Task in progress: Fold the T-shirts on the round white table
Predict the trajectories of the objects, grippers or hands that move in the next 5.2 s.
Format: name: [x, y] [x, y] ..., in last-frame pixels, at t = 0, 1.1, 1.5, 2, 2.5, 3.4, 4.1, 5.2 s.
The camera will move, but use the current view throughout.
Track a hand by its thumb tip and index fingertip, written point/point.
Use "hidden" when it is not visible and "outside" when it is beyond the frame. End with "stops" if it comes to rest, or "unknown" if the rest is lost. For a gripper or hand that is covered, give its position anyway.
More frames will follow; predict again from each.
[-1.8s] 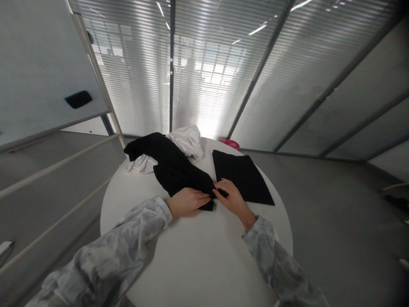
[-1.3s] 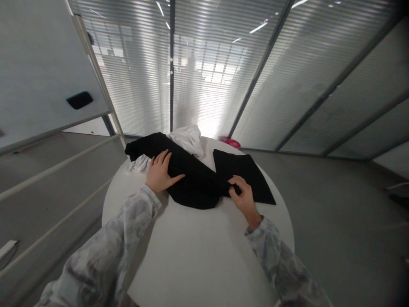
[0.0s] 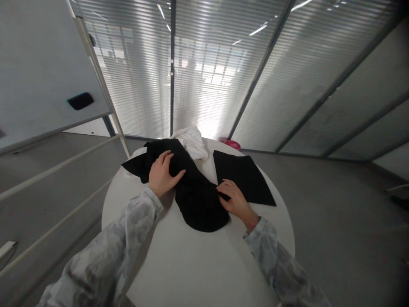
black T-shirt with pink print: [190, 185] [200, 197] [200, 197] [201, 198] [202, 198] [213, 191] [212, 192] [205, 205]
crumpled white T-shirt: [191, 142] [191, 142] [191, 142] [200, 152] [192, 146] [177, 145] [173, 141] [172, 141]
left hand: [182, 171]/[177, 159] [202, 200]/[208, 197] [186, 174]/[192, 170] [199, 164]/[195, 144] [183, 146]/[183, 143] [171, 163]/[173, 143] [174, 160]/[175, 144] [187, 174]/[187, 173]
right hand: [218, 195]/[213, 194] [215, 196]/[217, 177] [216, 193]/[213, 187] [217, 193]/[213, 189] [222, 192]/[219, 189] [235, 182]/[237, 178] [232, 184]/[233, 178] [218, 188]/[214, 184]

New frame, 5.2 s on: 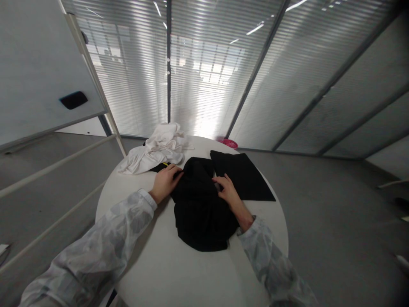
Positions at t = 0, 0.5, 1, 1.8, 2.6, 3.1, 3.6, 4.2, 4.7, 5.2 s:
black T-shirt with pink print: [201, 205] [201, 205] [201, 206] [202, 207] [195, 197] [200, 206] [201, 206] [202, 206] [202, 206] [201, 201]
left hand: [182, 173]/[183, 173] [184, 180]/[192, 178] [187, 181]/[192, 174] [187, 182]/[192, 181] [165, 160]/[164, 159] [185, 176]/[184, 172] [187, 182]/[189, 171] [189, 184]/[185, 178] [193, 184]/[194, 174] [177, 165]/[174, 161]
right hand: [213, 187]/[210, 183] [218, 180]/[217, 174] [210, 190]/[206, 188] [212, 185]/[208, 183] [207, 159]/[209, 159] [194, 166]/[198, 170] [192, 174]/[194, 171] [199, 185]/[207, 181] [193, 179]/[193, 176] [204, 173]/[201, 163]

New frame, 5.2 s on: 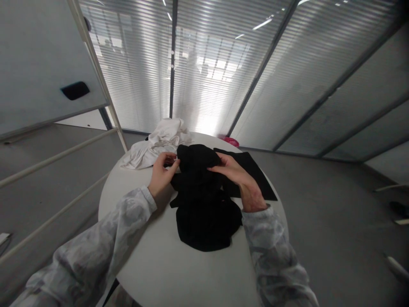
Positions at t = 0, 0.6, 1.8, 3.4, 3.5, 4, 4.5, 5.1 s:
black T-shirt with pink print: [203, 198] [206, 189] [200, 195] [202, 192] [203, 193] [204, 194] [204, 194] [206, 190]
left hand: [180, 161]/[177, 157] [186, 165]/[184, 164] [173, 161]/[163, 160] [166, 161]/[165, 165] [175, 167]/[173, 165] [192, 210]/[198, 190] [181, 209]/[186, 198] [178, 184]/[179, 185]
right hand: [207, 170]/[204, 159] [220, 160]/[219, 150] [215, 171]/[217, 173] [239, 164]/[238, 164] [246, 167]/[242, 169] [236, 158]/[235, 153] [215, 192]/[213, 195] [241, 184]/[238, 184]

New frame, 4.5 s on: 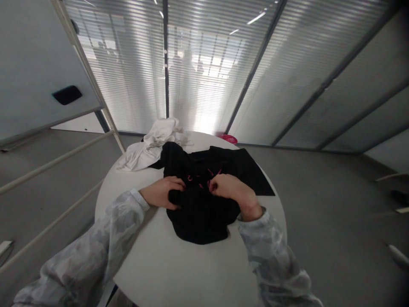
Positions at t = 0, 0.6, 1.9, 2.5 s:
left hand: [179, 208]/[184, 197] [175, 184]/[176, 185] [162, 181]/[157, 185] [171, 206]/[183, 199]
right hand: [213, 191]/[211, 193] [239, 181]/[236, 181] [235, 213]/[232, 203] [232, 215]/[230, 213]

